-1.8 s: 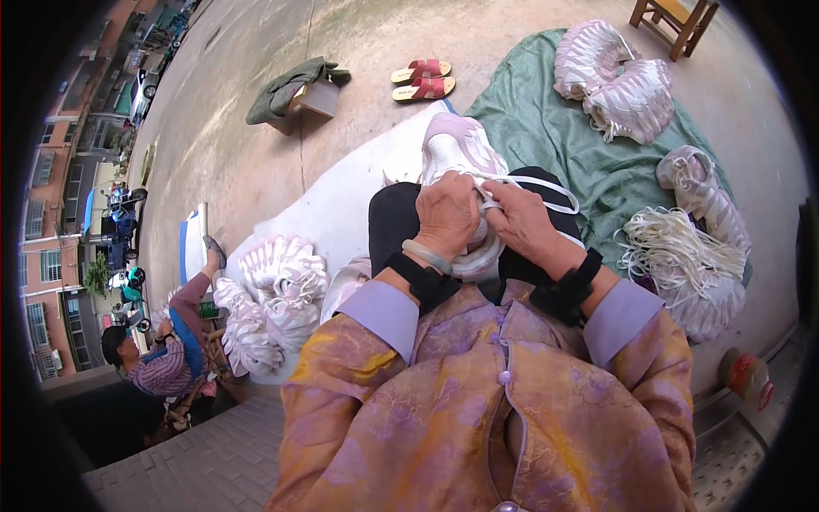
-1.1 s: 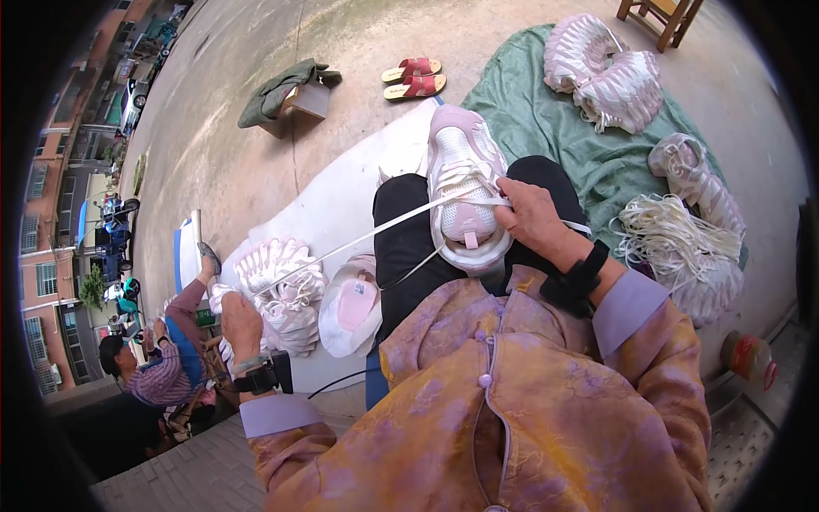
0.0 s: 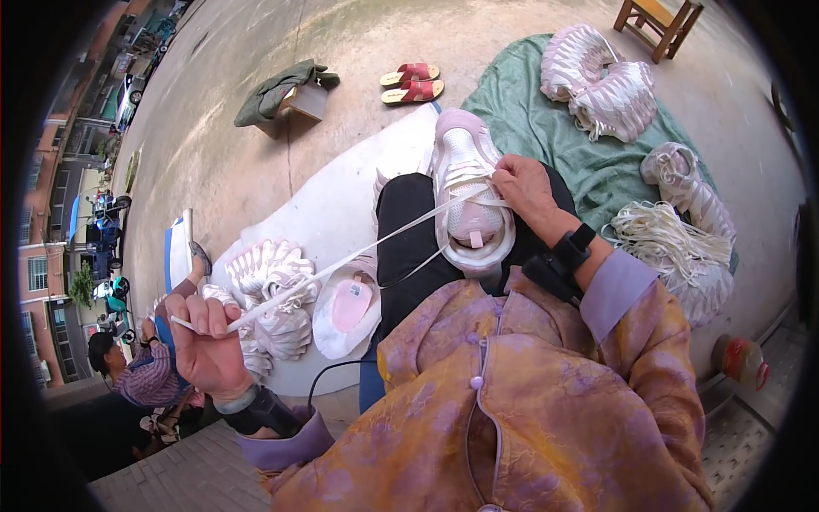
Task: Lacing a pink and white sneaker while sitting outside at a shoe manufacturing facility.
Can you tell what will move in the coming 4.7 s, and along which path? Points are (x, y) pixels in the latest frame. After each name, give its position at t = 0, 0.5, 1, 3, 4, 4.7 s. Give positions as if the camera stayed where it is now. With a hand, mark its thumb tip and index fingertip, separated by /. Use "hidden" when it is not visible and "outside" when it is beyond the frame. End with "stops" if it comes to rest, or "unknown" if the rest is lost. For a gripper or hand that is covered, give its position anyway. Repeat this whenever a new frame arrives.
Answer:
left hand: (176, 322)/(183, 316) (203, 330)/(210, 336) (167, 341)/(172, 344) (520, 261)/(529, 254) (317, 204)/(308, 203) (455, 210)/(455, 196)

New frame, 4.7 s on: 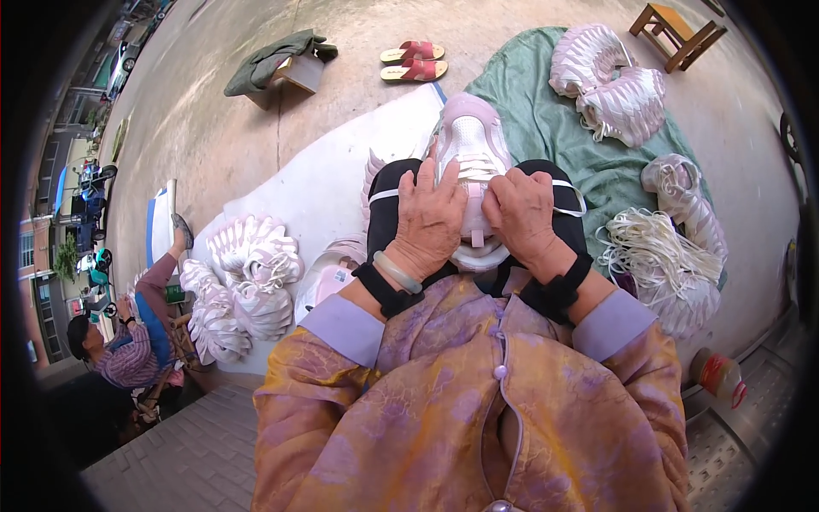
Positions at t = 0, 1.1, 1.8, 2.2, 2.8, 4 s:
left hand: (456, 205)/(458, 190) (441, 202)/(453, 181) (438, 205)/(451, 182) (440, 205)/(453, 183) (443, 203)/(455, 187) (394, 192)/(389, 189)
right hand: (489, 196)/(496, 197) (473, 199)/(478, 199) (469, 195)/(471, 195) (483, 207)/(485, 193) (481, 195)/(481, 194) (525, 185)/(519, 169)

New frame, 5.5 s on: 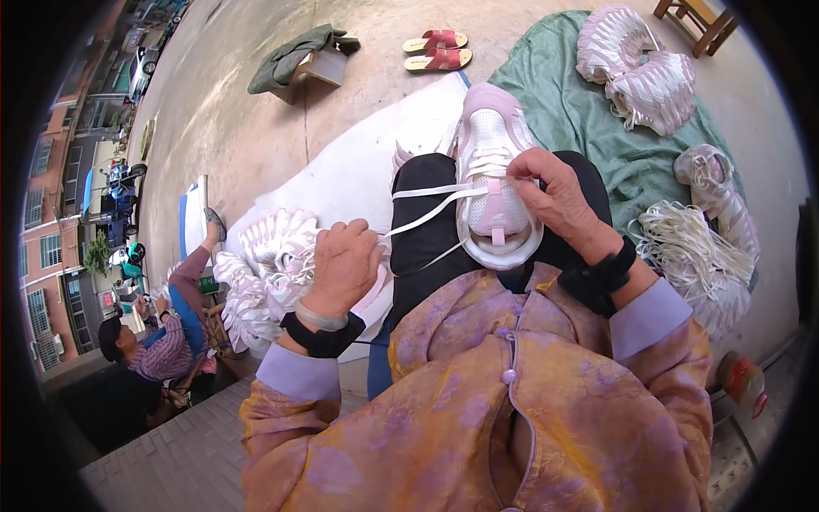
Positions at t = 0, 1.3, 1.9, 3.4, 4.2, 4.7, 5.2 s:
left hand: (374, 247)/(373, 242) (96, 389)/(70, 369) (162, 226)/(171, 206) (471, 208)/(466, 202) (471, 177)/(469, 178) (465, 177)/(465, 182) (462, 174)/(461, 175)
right hand: (519, 183)/(514, 175) (482, 241)/(479, 236) (392, 204)/(402, 202) (506, 216)/(525, 197) (508, 212)/(525, 195) (516, 207)/(530, 188) (516, 206)/(524, 184)

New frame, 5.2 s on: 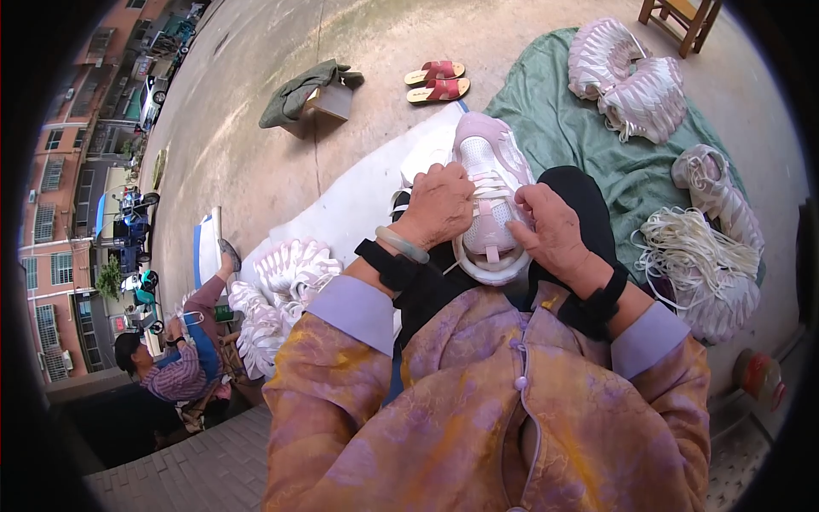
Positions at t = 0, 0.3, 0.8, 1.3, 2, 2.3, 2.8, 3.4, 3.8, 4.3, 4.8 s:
white shoelace: (490, 189) (458, 211) (474, 189) (478, 184) (481, 182) (481, 180) (479, 182) (496, 187) (493, 186) (492, 184) (491, 195)
left hand: (462, 198)/(462, 200) (433, 171)/(433, 174) (451, 210)/(456, 205) (464, 208)/(466, 197) (466, 208)/(469, 198) (470, 208)/(475, 198) (476, 212)/(478, 201) (481, 208)/(477, 202) (482, 211)/(479, 206) (486, 210)/(485, 201) (460, 219)/(455, 202)
right hand: (513, 224)/(519, 203) (483, 220)/(479, 209) (483, 193)/(482, 194) (485, 186)/(484, 192) (490, 186)/(485, 189) (491, 185)/(485, 189) (484, 184)/(480, 184) (524, 221)/(519, 210) (511, 212)/(510, 203) (503, 208)/(502, 201) (623, 199)/(623, 194)

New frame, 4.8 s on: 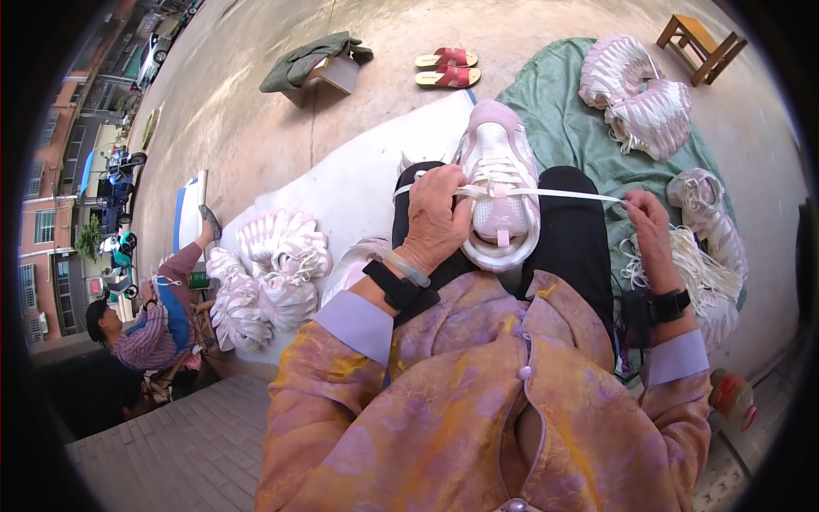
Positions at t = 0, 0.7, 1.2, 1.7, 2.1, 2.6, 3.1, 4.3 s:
left hand: (467, 201)/(465, 183) (320, 143)/(324, 133) (283, 185)/(288, 177) (340, 219)/(335, 201) (476, 194)/(477, 182) (477, 194)/(476, 192) (478, 197)/(475, 193) (464, 196)/(466, 186)
right hand: (624, 205)/(625, 201) (546, 209)/(536, 199) (590, 201)/(589, 195) (621, 221)/(621, 204) (520, 205)/(529, 195) (524, 215)/(530, 199) (521, 215)/(529, 195) (515, 207)/(525, 198)

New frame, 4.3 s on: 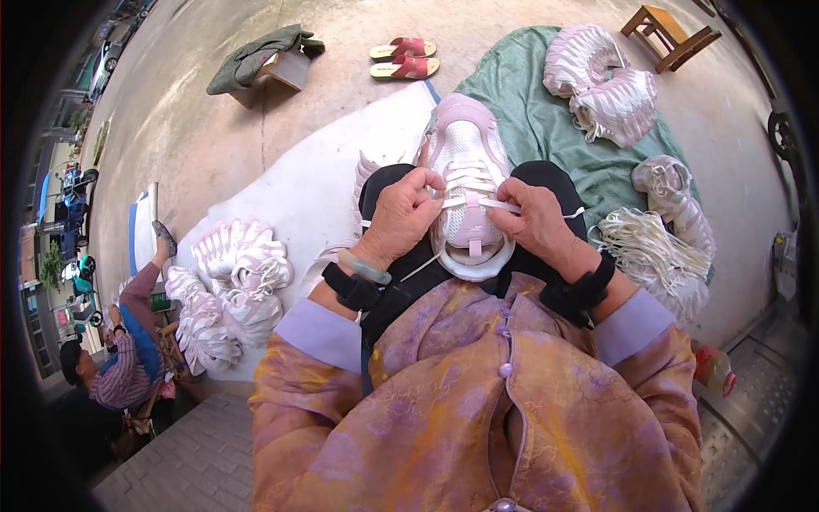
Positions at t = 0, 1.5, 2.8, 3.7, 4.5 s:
left hand: (440, 204)/(441, 192) (221, 222)/(219, 232) (421, 202)/(427, 205) (416, 192)/(420, 202) (454, 223)/(456, 230)
right hand: (494, 212)/(504, 201) (683, 195)/(677, 203) (511, 191)/(511, 191) (509, 198)/(517, 201) (460, 241)/(466, 241)

